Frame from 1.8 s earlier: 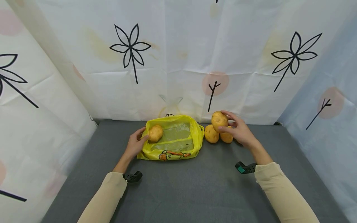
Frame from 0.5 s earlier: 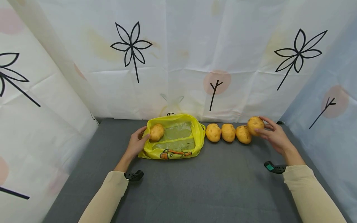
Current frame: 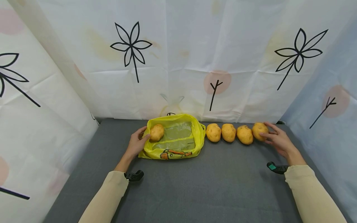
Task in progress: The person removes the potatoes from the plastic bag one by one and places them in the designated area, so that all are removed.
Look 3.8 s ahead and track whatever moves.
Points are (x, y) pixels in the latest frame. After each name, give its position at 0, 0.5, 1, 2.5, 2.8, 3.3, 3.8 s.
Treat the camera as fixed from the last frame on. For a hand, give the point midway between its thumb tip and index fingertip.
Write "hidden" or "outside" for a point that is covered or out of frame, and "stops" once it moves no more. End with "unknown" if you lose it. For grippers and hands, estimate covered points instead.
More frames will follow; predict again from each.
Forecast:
right hand: (261, 126) (261, 129) (260, 132) (261, 126) (255, 123) (238, 119) (220, 118)

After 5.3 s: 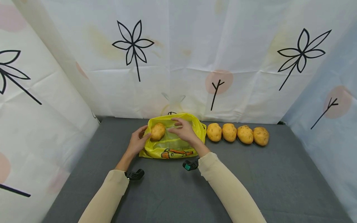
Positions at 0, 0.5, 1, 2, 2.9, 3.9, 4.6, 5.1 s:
yellow potato: (158, 131) (158, 131) (158, 131) (160, 130) (168, 125) (205, 123) (242, 126) (269, 131)
right hand: (168, 124) (159, 126) (156, 126) (156, 126) (165, 122) (205, 119) (242, 121) (270, 125)

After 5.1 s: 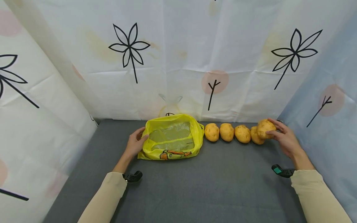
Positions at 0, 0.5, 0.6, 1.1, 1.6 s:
yellow potato: (266, 129) (275, 132) (275, 133) (273, 135) (273, 135)
right hand: (266, 124) (277, 126) (277, 127) (275, 129) (278, 131)

